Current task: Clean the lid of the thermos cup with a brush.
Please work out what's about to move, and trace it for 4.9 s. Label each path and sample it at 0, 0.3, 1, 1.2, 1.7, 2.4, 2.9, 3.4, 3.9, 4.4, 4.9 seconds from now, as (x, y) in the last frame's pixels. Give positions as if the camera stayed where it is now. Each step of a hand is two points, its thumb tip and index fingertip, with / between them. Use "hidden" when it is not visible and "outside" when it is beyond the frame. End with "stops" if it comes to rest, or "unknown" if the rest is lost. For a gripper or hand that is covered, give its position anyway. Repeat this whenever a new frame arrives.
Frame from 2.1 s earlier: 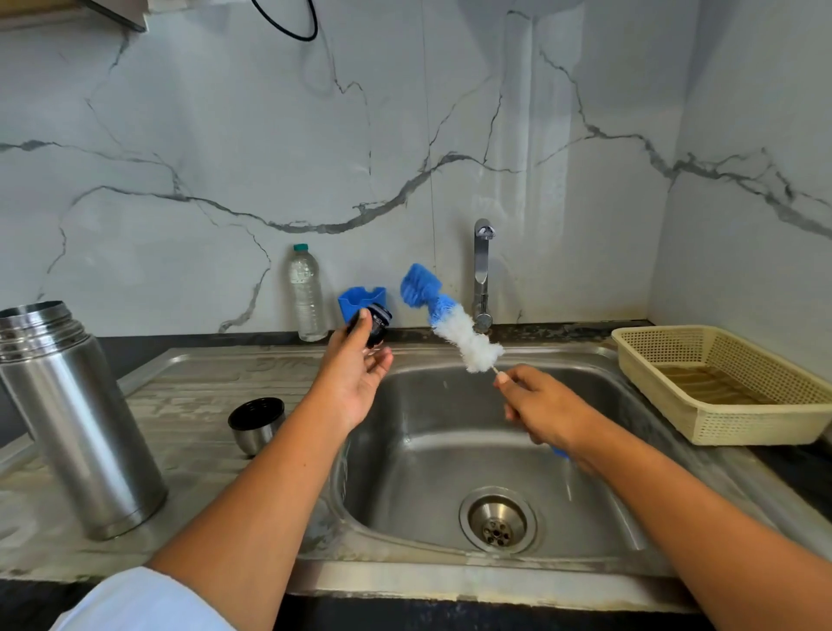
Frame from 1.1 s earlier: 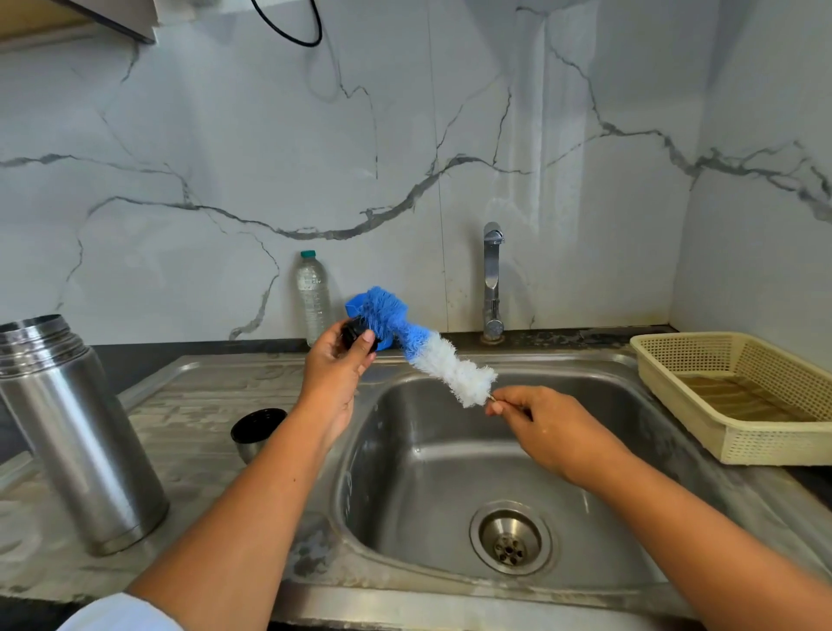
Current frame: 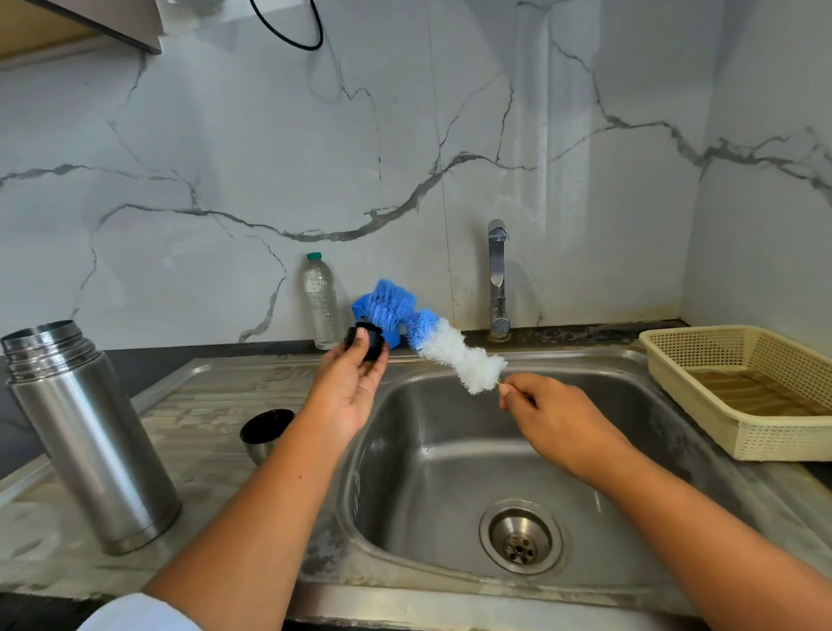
black thermos stopper lid: (365, 341) (362, 330) (381, 334) (371, 329) (395, 343) (381, 337) (385, 343) (378, 339) (363, 337) (389, 342) (378, 345)
blue and white bottle brush: (446, 345) (449, 349) (447, 355) (443, 357) (449, 361) (462, 345) (448, 349) stops
left hand: (366, 333)/(369, 334) (369, 337)/(361, 332) (393, 354)/(372, 337) (384, 347)/(362, 329) (401, 363)/(390, 341) (370, 337)/(372, 328) (370, 336)/(379, 337) (369, 329)/(376, 333) (384, 346)/(359, 324) (401, 361)/(386, 329) (381, 338)/(367, 338)
right hand: (506, 384)/(504, 412) (510, 385)/(501, 418) (507, 396)/(498, 428) (507, 398)/(496, 429) (510, 402)/(501, 433) (520, 382)/(507, 413) (502, 393)/(490, 413) (500, 395)/(487, 396) (509, 393)/(495, 395) (508, 392)/(499, 411) (511, 391)/(507, 411)

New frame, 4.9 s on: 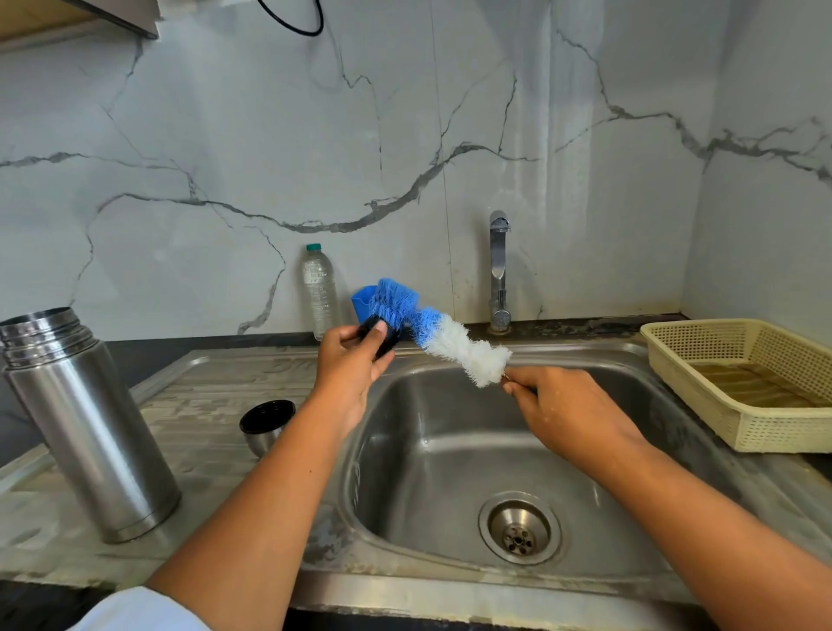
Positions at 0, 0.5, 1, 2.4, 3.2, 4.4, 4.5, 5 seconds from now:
blue and white bottle brush: (449, 338) (441, 335) (453, 330) (459, 346) (467, 323) (458, 344) (458, 342) (468, 336)
left hand: (382, 329)/(368, 330) (374, 319)/(383, 324) (369, 323)/(374, 324) (391, 339)/(391, 322) (366, 321)/(372, 316) (356, 318)/(366, 317) (368, 324)/(379, 323) (369, 323)/(377, 323)
right hand: (512, 382)/(509, 402) (503, 380)/(494, 393) (514, 371)/(509, 391) (515, 386)/(510, 411) (528, 358)/(518, 382) (521, 381)/(516, 404) (516, 382)/(513, 405) (526, 374)/(519, 395)

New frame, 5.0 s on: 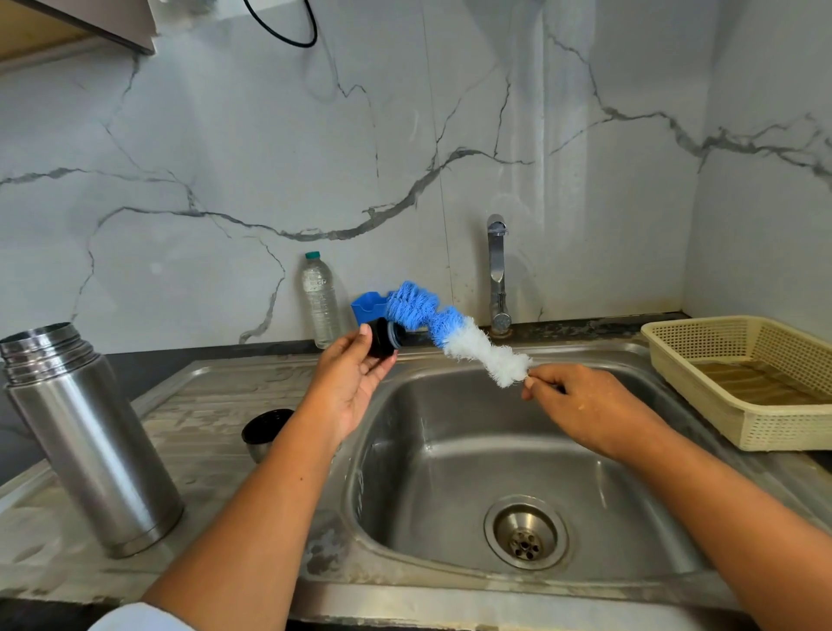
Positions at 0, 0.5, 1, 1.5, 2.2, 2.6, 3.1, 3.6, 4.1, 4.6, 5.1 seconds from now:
black thermos stopper lid: (383, 337) (387, 330) (366, 330) (381, 329) (371, 329) (394, 332) (384, 330) (413, 339) (385, 340) (388, 336) (380, 327)
left hand: (369, 330)/(377, 329) (372, 324)/(383, 325) (354, 321)/(366, 324) (370, 323)/(374, 323) (361, 328)/(369, 324) (378, 331)/(388, 328) (373, 328)/(382, 324) (407, 339)/(407, 333) (378, 326)/(383, 332) (382, 328)/(384, 330) (382, 333)/(381, 336)
right hand: (528, 378)/(521, 399) (519, 377)/(507, 398) (518, 384)/(504, 400) (514, 385)/(502, 402) (517, 390)/(505, 408) (514, 386)/(501, 407) (517, 388)/(506, 410) (523, 389)/(513, 407) (525, 380)/(514, 396) stops

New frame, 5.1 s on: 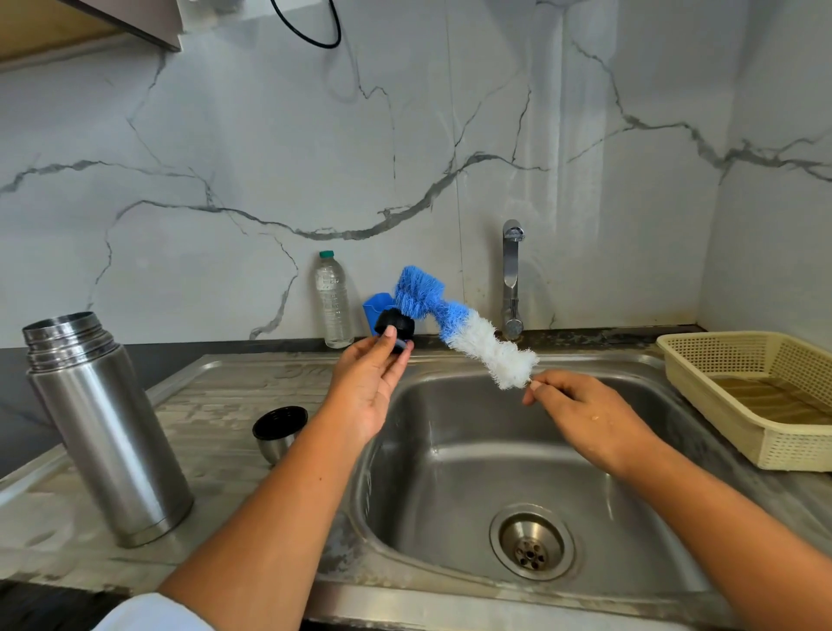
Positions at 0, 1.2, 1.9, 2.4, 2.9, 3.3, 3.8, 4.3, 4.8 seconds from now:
black thermos stopper lid: (394, 328) (372, 321) (378, 326) (395, 329) (402, 340) (400, 334) (389, 334) (390, 333) (411, 344)
blue and white bottle brush: (474, 336) (465, 349) (462, 346) stops
left hand: (395, 334)/(394, 337) (375, 319)/(379, 319) (385, 327)/(391, 327) (401, 329)/(397, 331) (412, 341)/(406, 340) (404, 327)/(411, 329) (380, 318)/(393, 326) (376, 324)/(397, 318) (408, 335)/(410, 332)
right hand: (536, 383)/(523, 405) (519, 396)/(506, 407) (520, 393)/(506, 411) (514, 395)/(499, 404) (509, 398)/(496, 408) (515, 396)/(500, 406) (515, 396)/(500, 406) (512, 396)/(499, 405) (508, 394)/(495, 404)

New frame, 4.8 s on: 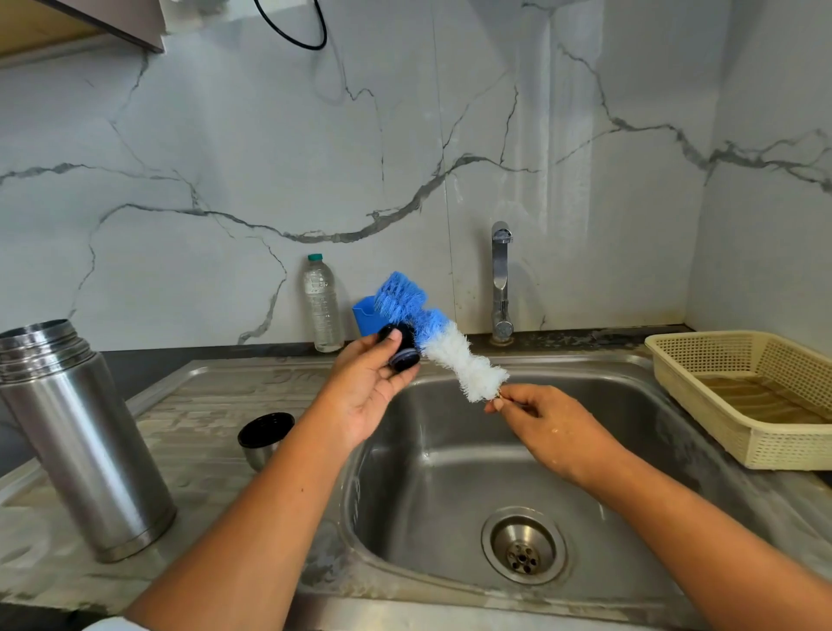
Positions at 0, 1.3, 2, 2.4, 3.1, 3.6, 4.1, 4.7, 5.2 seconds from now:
black thermos stopper lid: (399, 347) (378, 342) (398, 348) (389, 340) (387, 331) (376, 334) (392, 345) (389, 346) (379, 336)
left hand: (396, 338)/(399, 336) (374, 335)/(375, 331) (393, 343)/(389, 338) (385, 329)/(390, 335) (382, 332)/(389, 331) (376, 329)/(377, 325) (393, 341)/(390, 338) (390, 341)/(392, 337) (378, 332)/(380, 330)

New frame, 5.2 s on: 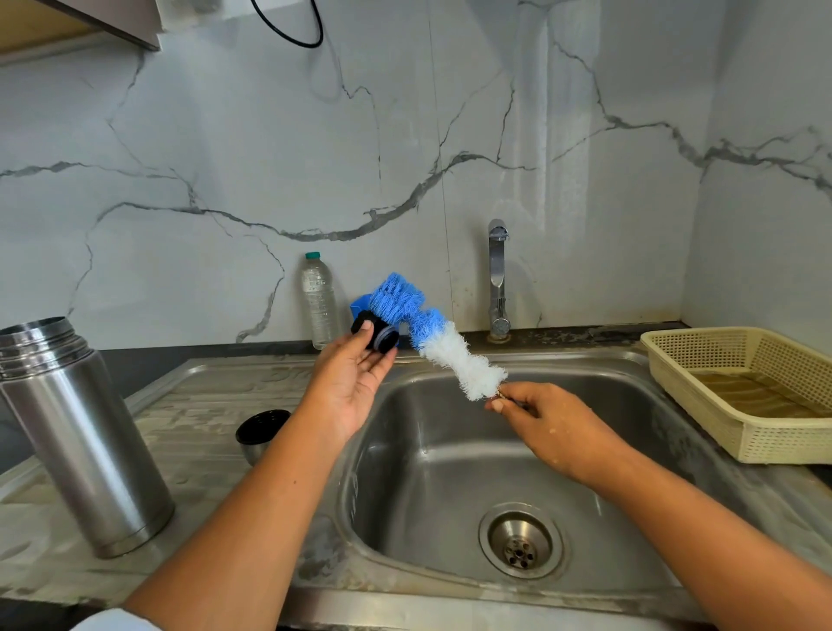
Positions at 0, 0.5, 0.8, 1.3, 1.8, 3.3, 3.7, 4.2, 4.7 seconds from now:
black thermos stopper lid: (376, 333) (390, 339) (388, 340) (377, 342) (393, 331) (365, 342) (368, 341) (362, 337) (374, 333)
left hand: (375, 329)/(377, 328) (391, 336)/(383, 326) (391, 339)/(383, 333) (380, 332)/(380, 331) (384, 328)/(390, 325) (394, 353)/(358, 330) (395, 350)/(360, 333) (382, 333)/(353, 337) (364, 315)/(381, 325)

